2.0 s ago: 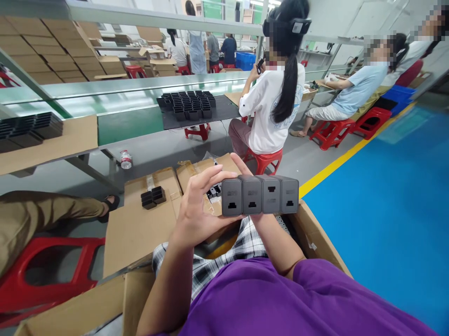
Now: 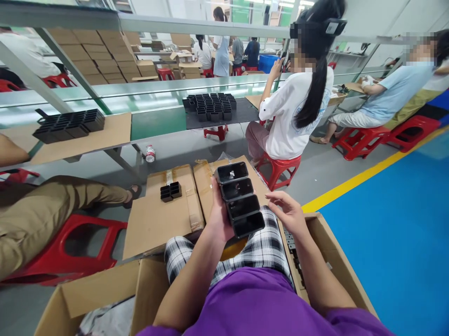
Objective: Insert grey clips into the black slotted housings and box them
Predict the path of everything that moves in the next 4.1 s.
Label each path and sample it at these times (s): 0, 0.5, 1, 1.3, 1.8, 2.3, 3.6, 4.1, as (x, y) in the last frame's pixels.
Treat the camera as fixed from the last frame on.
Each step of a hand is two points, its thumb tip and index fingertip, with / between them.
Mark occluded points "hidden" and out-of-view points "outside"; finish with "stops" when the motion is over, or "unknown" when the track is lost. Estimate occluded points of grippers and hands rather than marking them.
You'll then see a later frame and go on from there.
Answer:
row of black slotted housings: (238, 190) (240, 188) (241, 187) (240, 187) (237, 181) (233, 180) (206, 191) (213, 187)
single black slotted housing: (248, 224) (251, 222) (253, 221) (252, 220) (248, 213) (244, 209) (241, 218) (234, 212)
left hand: (217, 178)/(245, 177) (218, 176)/(250, 174) (220, 176)/(252, 175) (218, 178)/(251, 177) (220, 175)/(247, 173) (220, 174)/(245, 170) (194, 183)/(207, 164) (205, 183)/(221, 167)
right hand: (270, 203)/(266, 196) (272, 207)/(267, 200) (271, 209)/(266, 202) (270, 210)/(264, 204) (269, 212)/(262, 205) (269, 212)/(262, 205) (261, 230)/(263, 213) (257, 231)/(256, 216)

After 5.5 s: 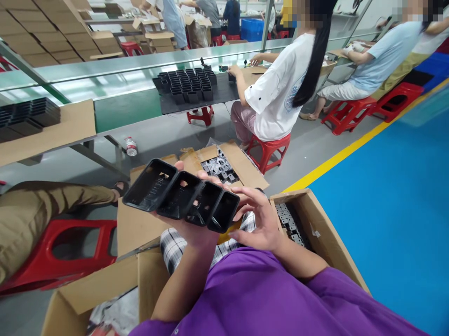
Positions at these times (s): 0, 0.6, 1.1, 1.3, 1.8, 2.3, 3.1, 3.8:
row of black slotted housings: (175, 194) (181, 187) (184, 189) stops
single black slotted housing: (223, 211) (223, 208) (228, 202) (231, 201) stops
left hand: (138, 197)/(174, 162) (146, 192)/(189, 168) (145, 205)/(180, 167) (146, 204)/(181, 166) (138, 202)/(179, 168) (140, 201)/(177, 167) (141, 202)/(182, 170) (145, 200)/(185, 170)
right hand: (231, 234)/(243, 193) (227, 222)/(233, 192) (218, 228)/(232, 187) (223, 225)/(234, 185) (229, 224)/(236, 182) (230, 226)/(233, 184) (233, 219)/(236, 186) (233, 219)/(236, 186)

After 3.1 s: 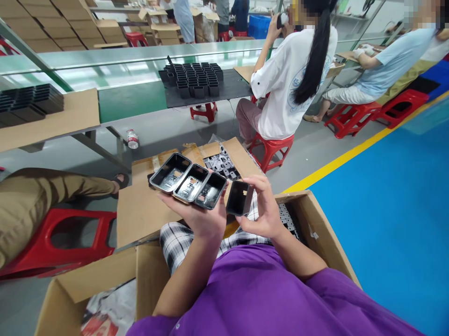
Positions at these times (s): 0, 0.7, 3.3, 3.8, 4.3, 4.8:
row of black slotted housings: (189, 182) (193, 181) hidden (267, 189) (243, 204) (216, 209)

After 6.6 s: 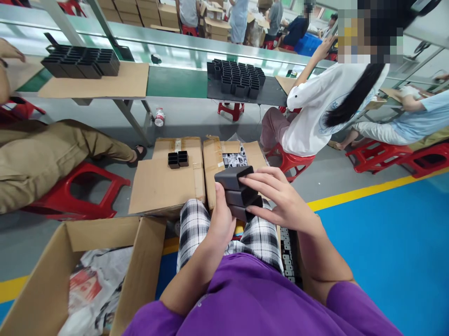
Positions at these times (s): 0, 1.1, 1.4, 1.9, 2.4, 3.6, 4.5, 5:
row of black slotted housings: (239, 193) (190, 178) (182, 172) stops
cardboard box of grey parts: (233, 167) (233, 167) (233, 167) (234, 175) (230, 177) (232, 171) stops
left hand: (215, 182)/(237, 176) (195, 211)/(196, 209) (193, 211)/(194, 210) (199, 206)/(198, 206) (209, 199)/(206, 189) (197, 203)/(199, 196) (199, 201)/(201, 194) (221, 200)/(207, 180)
right hand: (248, 206)/(239, 181) (191, 183)/(191, 178) (182, 176)/(182, 170) (239, 184)/(241, 185) (246, 212)/(246, 215) (236, 179)/(240, 176) (239, 168)/(239, 169) unknown

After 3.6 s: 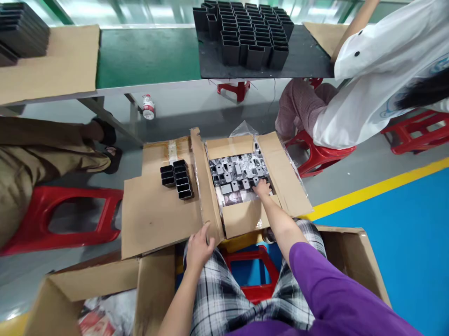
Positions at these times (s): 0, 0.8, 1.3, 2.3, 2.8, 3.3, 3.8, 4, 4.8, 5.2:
bunch of dark grey housings: (257, 183) (259, 182) (259, 200) outside outside outside outside (262, 327) outside outside
left hand: (208, 237)/(209, 223) (211, 236)/(211, 221) (255, 288)/(222, 234) outside/(236, 320) outside/(206, 335) outside/(230, 327) outside/(231, 307) outside/(224, 306) outside/(245, 321) outside
right hand: (253, 186)/(257, 182) (258, 178)/(258, 177) unknown

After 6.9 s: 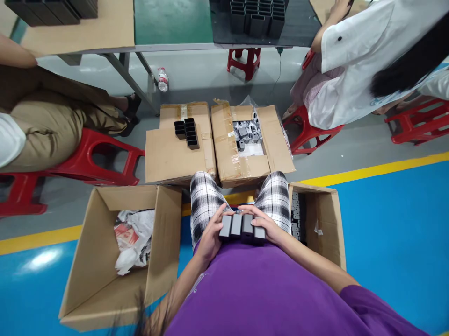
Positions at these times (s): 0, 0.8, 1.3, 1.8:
bunch of dark grey housings: (242, 227) (246, 237) (246, 233) (255, 229)
left hand: (224, 221)/(227, 206) (237, 235)/(245, 206) (236, 234)/(246, 199) (246, 231)/(254, 198)
right hand: (251, 222)/(239, 209) (263, 245)/(237, 220) (255, 251)/(235, 209) (260, 237)/(245, 197)

